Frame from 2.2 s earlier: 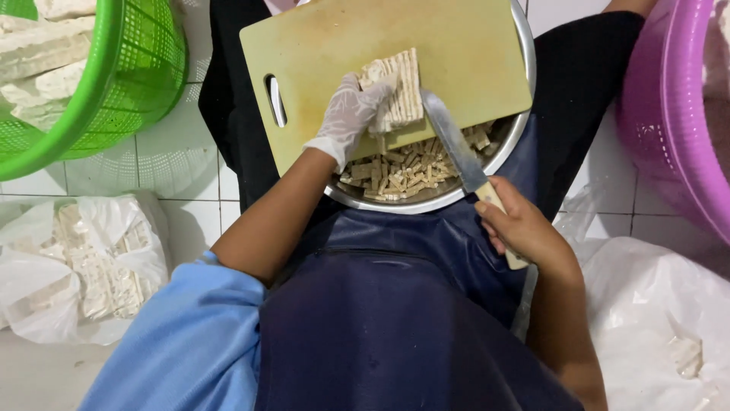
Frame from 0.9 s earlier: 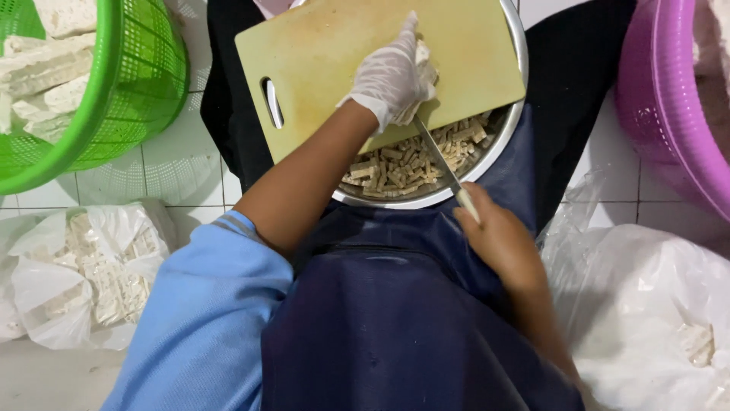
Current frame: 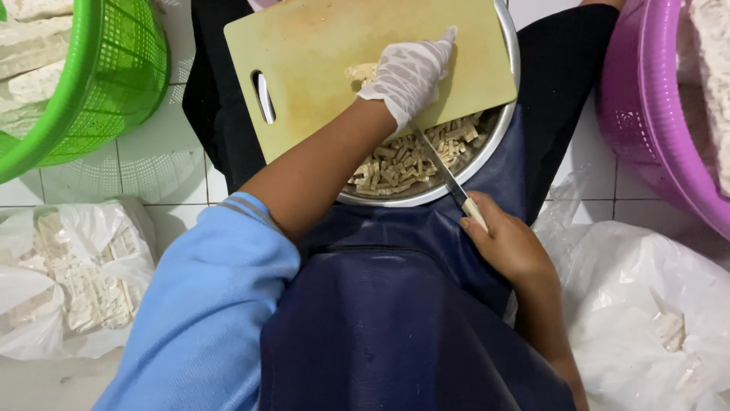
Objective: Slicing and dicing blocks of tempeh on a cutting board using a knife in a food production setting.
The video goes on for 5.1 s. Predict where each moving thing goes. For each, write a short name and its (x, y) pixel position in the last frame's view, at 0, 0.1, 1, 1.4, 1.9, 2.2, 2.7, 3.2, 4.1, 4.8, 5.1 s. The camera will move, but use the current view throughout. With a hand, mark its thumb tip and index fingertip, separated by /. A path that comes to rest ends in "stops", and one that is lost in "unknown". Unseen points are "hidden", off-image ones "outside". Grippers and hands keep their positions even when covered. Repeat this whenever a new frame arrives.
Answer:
kitchen knife with cream handle: (445, 175) (443, 178) (456, 179) (477, 111) (453, 116) (456, 126) (428, 141) (416, 137) (477, 118) (500, 79) (512, 80)
yellow-green cutting board: (371, 64) (371, 64) (371, 64) (371, 64) (371, 64) (371, 64) (371, 64) (371, 64) (357, 87) (360, 87) (367, 77)
block of sliced tempeh: (394, 85) (391, 85) (400, 81) (394, 81) (388, 84) (403, 79) (391, 85) (376, 81) (406, 108) (420, 114) (420, 107)
left hand: (415, 89)/(449, 27) (424, 93)/(444, 25) (406, 114)/(380, 54) (331, 53)/(344, 55) (409, 104)/(349, 35) (421, 94)/(405, 57) (383, 97)/(381, 48) (381, 118)/(377, 34) (405, 140)/(409, 75) (427, 84)/(414, 104) (409, 104)/(418, 73)
right hand: (466, 220)/(465, 196) (462, 222)/(464, 197) (477, 227)/(476, 203) (479, 156)/(483, 132) (456, 159)/(463, 133) (457, 166)/(464, 141) (427, 180)/(436, 154) (420, 180)/(429, 152) (473, 156)/(475, 139) (497, 115)/(521, 97) (501, 118)/(519, 106)

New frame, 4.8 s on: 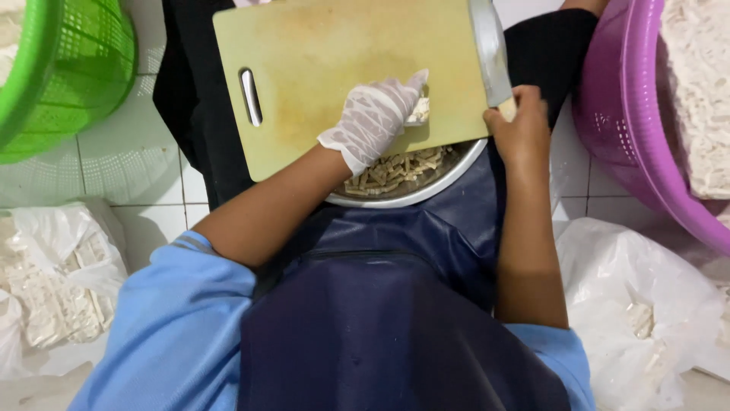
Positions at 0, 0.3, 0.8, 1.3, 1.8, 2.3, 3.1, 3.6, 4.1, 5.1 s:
kitchen knife with cream handle: (496, 78) (507, 79) (515, 85) (402, 110) (409, 86) (387, 75) (381, 87) (375, 74) (370, 77) (364, 85)
yellow-green cutting board: (354, 80) (360, 70) (363, 58) (365, 65) stops
block of sliced tempeh: (415, 110) (415, 103) (369, 65) (355, 70) (350, 71) (363, 69) (369, 69) (376, 69) (379, 67) (364, 66)
left hand: (425, 80)/(409, 100) (405, 100)/(415, 68) (393, 82)/(357, 35) (379, 90)/(342, 36) (375, 101)/(328, 26) (370, 99)/(347, 69) (368, 103)/(350, 74) (372, 105)/(354, 73) (370, 103)/(350, 71) (349, 102)/(332, 80)
right hand: (492, 113)/(516, 96) (496, 116)/(513, 104) (508, 123)/(521, 110) (416, 141)/(418, 114) (423, 138)/(422, 102) (404, 118)/(409, 93) (392, 123)/(397, 109) (386, 122)/(393, 103) (385, 121)/(392, 100) (378, 126)/(383, 106)

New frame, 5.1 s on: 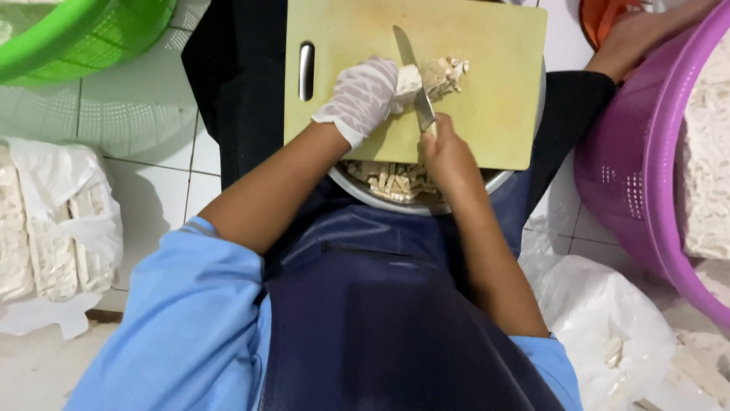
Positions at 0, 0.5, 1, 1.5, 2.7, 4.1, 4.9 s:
kitchen knife with cream handle: (422, 100) (413, 112) (405, 103) (408, 92) (399, 101) (393, 109) (404, 139)
left hand: (393, 113)/(382, 88) (393, 100)/(385, 95) (394, 102)/(387, 89) (385, 99)/(389, 88) (387, 103)/(377, 97) (377, 108)/(378, 100) (375, 94)/(364, 49)
right hand: (428, 142)/(432, 123) (419, 144)/(425, 129) (409, 143)/(417, 128) (411, 139)/(420, 119) (407, 146)/(415, 123) (399, 150)/(407, 136) (418, 186)/(422, 164)

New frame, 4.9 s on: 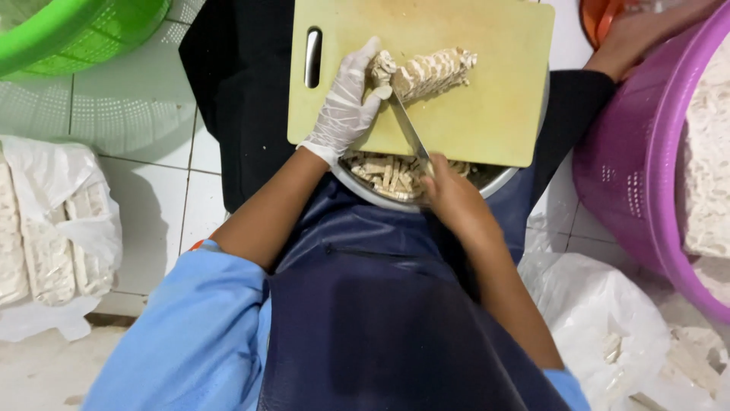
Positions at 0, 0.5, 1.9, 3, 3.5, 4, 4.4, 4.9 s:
kitchen knife with cream handle: (412, 135) (499, 93) (462, 153) (464, 165) (480, 174) (497, 185) (551, 102) (553, 83)
yellow-green cutting board: (419, 75) (418, 72) (445, 62) (447, 32) (456, 18) (446, 23) (446, 48) (463, 37)
left hand: (384, 89)/(374, 43) (434, 52)/(427, 19) (403, 124)/(461, 68) (382, 94)/(461, 59) (401, 68)/(470, 39) (386, 56)/(454, 38) (407, 84)/(455, 72) (440, 84)/(440, 69)
right hand: (426, 182)/(430, 160) (511, 128)/(511, 108) (488, 177)/(478, 169) (481, 192)/(464, 172) (456, 131)/(443, 115) (521, 214)/(519, 191) (511, 148)/(559, 113) (521, 100)/(532, 88)

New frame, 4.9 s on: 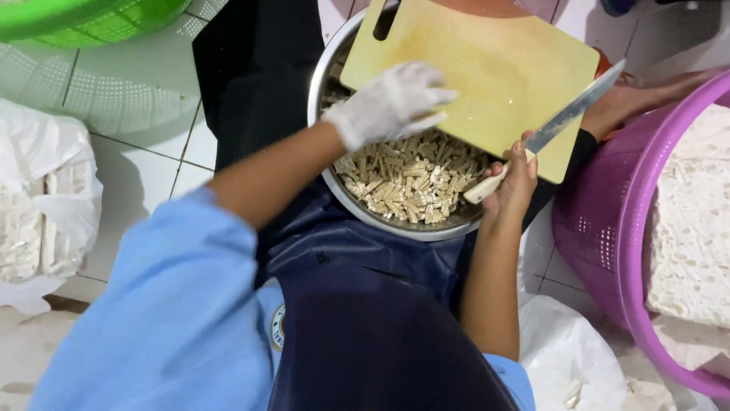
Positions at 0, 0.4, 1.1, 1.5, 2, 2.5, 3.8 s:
kitchen knife with cream handle: (547, 132) (573, 174) (568, 179) (558, 179) stops
yellow-green cutting board: (470, 78) (498, 100) (505, 94) (500, 93) (498, 92) (499, 92) (501, 97)
left hand: (446, 118)/(447, 104) (353, 106)/(367, 60) (382, 85)/(372, 94) (385, 107)/(377, 96) (386, 103)/(378, 97) (391, 115)/(392, 92) (400, 65)/(396, 67)
right hand: (517, 143)/(528, 134) (535, 184)/(552, 174) (536, 186)/(549, 177) (526, 188)/(541, 178) stops

